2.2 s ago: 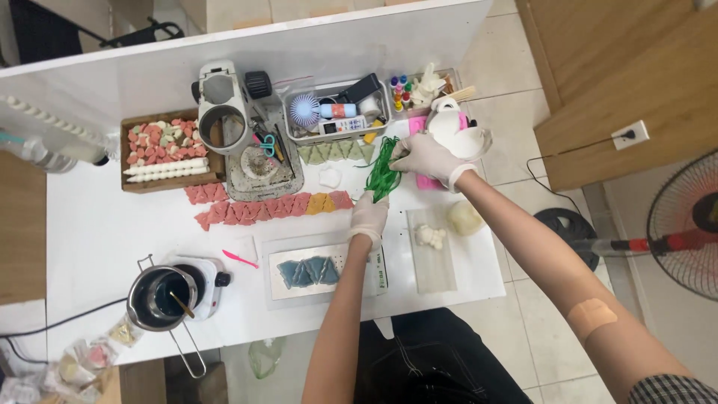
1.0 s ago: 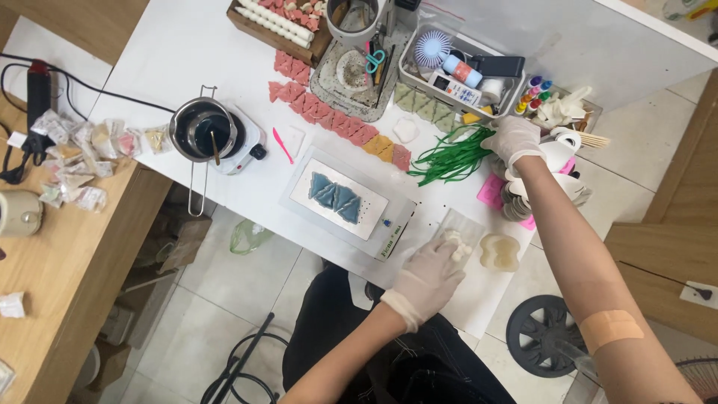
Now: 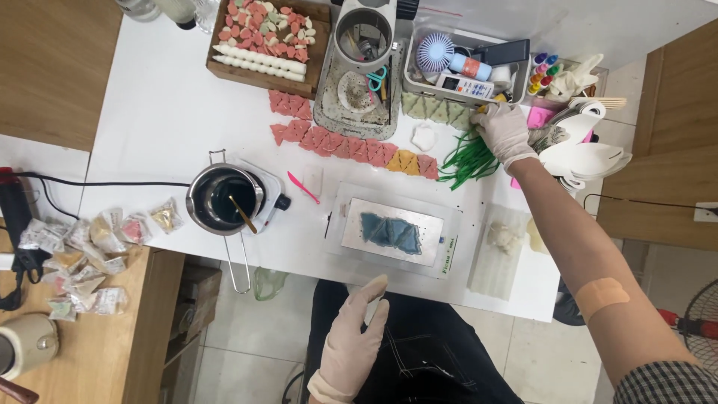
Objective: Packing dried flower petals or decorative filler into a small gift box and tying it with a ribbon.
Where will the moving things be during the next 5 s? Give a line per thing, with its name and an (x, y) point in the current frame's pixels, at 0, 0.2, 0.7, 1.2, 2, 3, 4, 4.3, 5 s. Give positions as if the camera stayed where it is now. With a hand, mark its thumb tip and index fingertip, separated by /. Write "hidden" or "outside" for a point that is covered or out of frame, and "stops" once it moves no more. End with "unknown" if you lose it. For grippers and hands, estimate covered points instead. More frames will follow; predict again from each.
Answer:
bundle of green ribbons: (471, 158) (466, 155) (465, 162) (476, 163) (419, 191) stops
left hand: (385, 306)/(380, 281) (392, 305)/(388, 282) (402, 299)/(397, 275) (395, 290)/(391, 268) (331, 227)/(330, 215) (321, 230)/(321, 227) (336, 301)/(342, 296) (332, 306)/(348, 304) (353, 326)/(362, 324)
right hand: (479, 126)/(477, 120) (478, 128)/(477, 121) (475, 150)/(479, 144) (471, 153)/(494, 131) (421, 179)/(419, 169) (415, 266)/(413, 255) (348, 313)/(348, 299) (365, 313)/(366, 309) (369, 327)/(364, 315)

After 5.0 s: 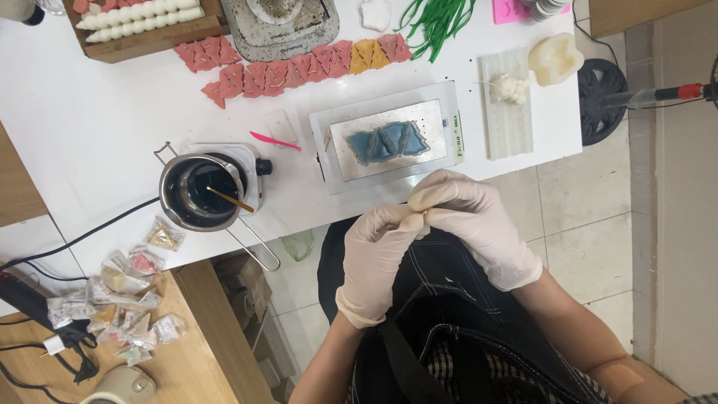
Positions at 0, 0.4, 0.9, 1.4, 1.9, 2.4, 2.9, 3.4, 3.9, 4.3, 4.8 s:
left hand: (413, 220)/(419, 217) (391, 208)/(407, 202) (362, 207)/(375, 196) (400, 227)/(400, 222) (395, 228)/(399, 225) (395, 193)/(359, 156) (406, 173)/(388, 127) (412, 175)/(388, 129) stops
right hand: (427, 219)/(419, 208) (452, 189)/(442, 188) (442, 195)/(436, 188) (415, 231)/(418, 207) (411, 239)/(409, 220) (413, 171)/(418, 163) (403, 150)/(405, 137) (406, 152)/(401, 139) stops

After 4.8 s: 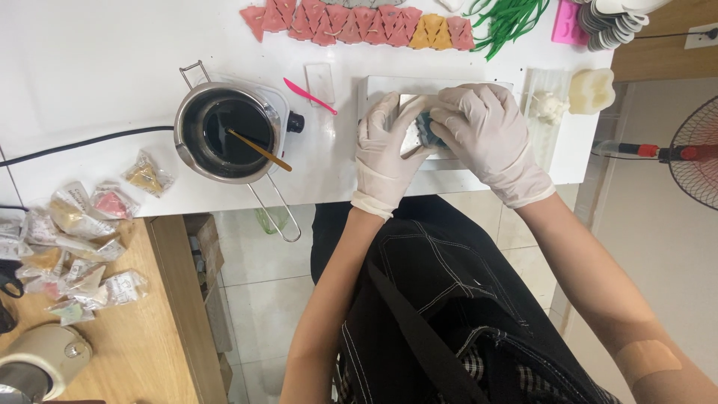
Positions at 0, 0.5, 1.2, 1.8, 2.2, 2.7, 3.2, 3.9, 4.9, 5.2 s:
left hand: (434, 150)/(419, 101) (429, 154)/(413, 101) (332, 75)/(321, 55) outside (378, 114)/(370, 105) (358, 122)/(353, 115) (394, 127)/(392, 125) (463, 169)/(470, 177) (417, 183)/(420, 178) (402, 186)/(404, 178)
right hand: (437, 128)/(439, 112) (459, 128)/(467, 109) (632, 95)/(645, 80) (401, 243)/(424, 242) (488, 175)/(502, 169) (491, 177)/(502, 172) (508, 154)/(503, 118) (498, 182)/(490, 162) (500, 155)/(492, 142) (481, 144)/(479, 134)

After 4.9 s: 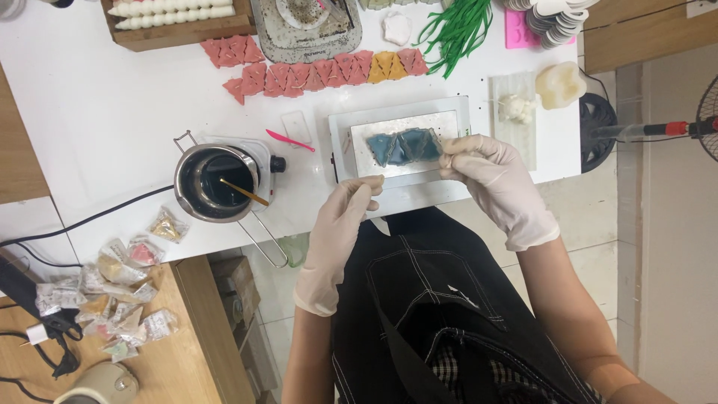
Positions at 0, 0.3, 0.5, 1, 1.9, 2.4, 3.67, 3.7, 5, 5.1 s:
left hand: (367, 189)/(379, 183) (362, 191)/(370, 182) (366, 192)/(373, 185) (365, 192)/(373, 186) (369, 193)/(377, 186) (397, 193)/(405, 186) (397, 194)/(404, 182) (394, 195)/(401, 182) (345, 128)/(338, 125) (343, 128)/(337, 126)
right hand: (456, 160)/(448, 147) (438, 150)/(434, 140) (414, 155)/(413, 141) (411, 164)/(411, 154) (412, 167)/(410, 159) (415, 174)/(407, 158) (417, 169)/(412, 154) (418, 167)/(414, 152) (491, 135)/(485, 125) (490, 135)/(485, 124)

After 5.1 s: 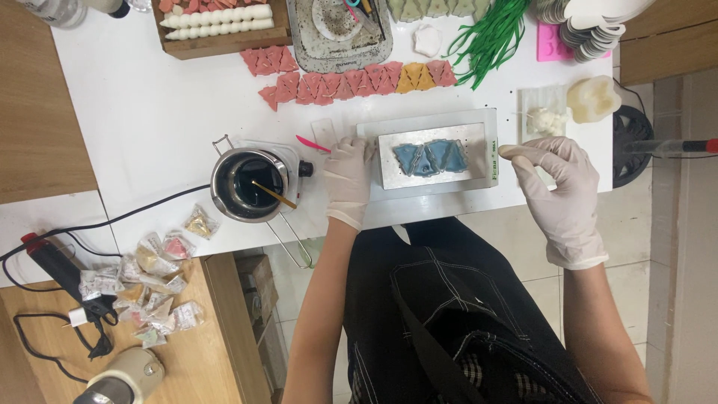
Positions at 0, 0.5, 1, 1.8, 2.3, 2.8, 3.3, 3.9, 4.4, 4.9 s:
left hand: (368, 148)/(362, 147) (354, 149)/(353, 143) (414, 193)/(413, 171) (422, 195)/(425, 179) (435, 193)/(438, 184) (438, 198)/(434, 183) (430, 190)/(430, 168) (428, 195)/(430, 163) (431, 198)/(429, 165) (439, 207)/(434, 170)
right hand: (514, 164)/(509, 152) (495, 169)/(492, 148) (437, 203)/(429, 178) (453, 193)/(457, 183) (453, 202)/(455, 177) (453, 186)/(459, 179) (444, 195)/(443, 188) (454, 208)/(445, 171) (454, 202)/(448, 193) (460, 206)/(458, 191)

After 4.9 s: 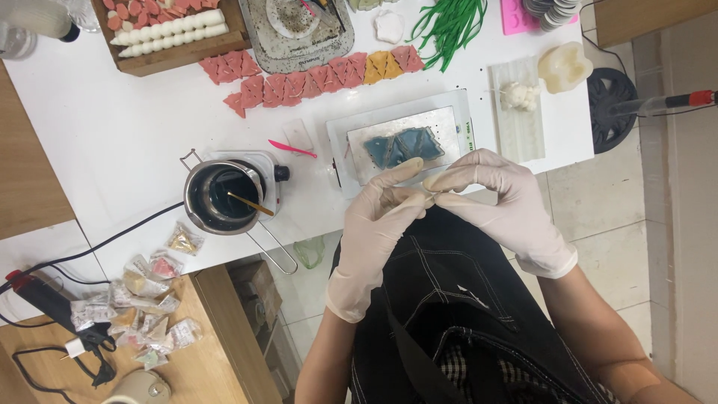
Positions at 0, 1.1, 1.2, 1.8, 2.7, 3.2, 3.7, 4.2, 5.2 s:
left hand: (420, 206)/(414, 169) (328, 198)/(328, 172) (330, 198)/(331, 174) (333, 196)/(336, 170) (328, 193)/(334, 170) (325, 196)/(330, 172) (306, 168)/(305, 156) (341, 146)/(334, 137) (408, 214)/(411, 208)
right hand: (441, 204)/(438, 188) (413, 147)/(423, 141) (418, 147)/(427, 143) (426, 149)/(432, 144) (427, 151)/(432, 139) (427, 149)/(440, 142) (460, 144)/(465, 132) (472, 130)/(477, 117) (424, 211)/(417, 200)

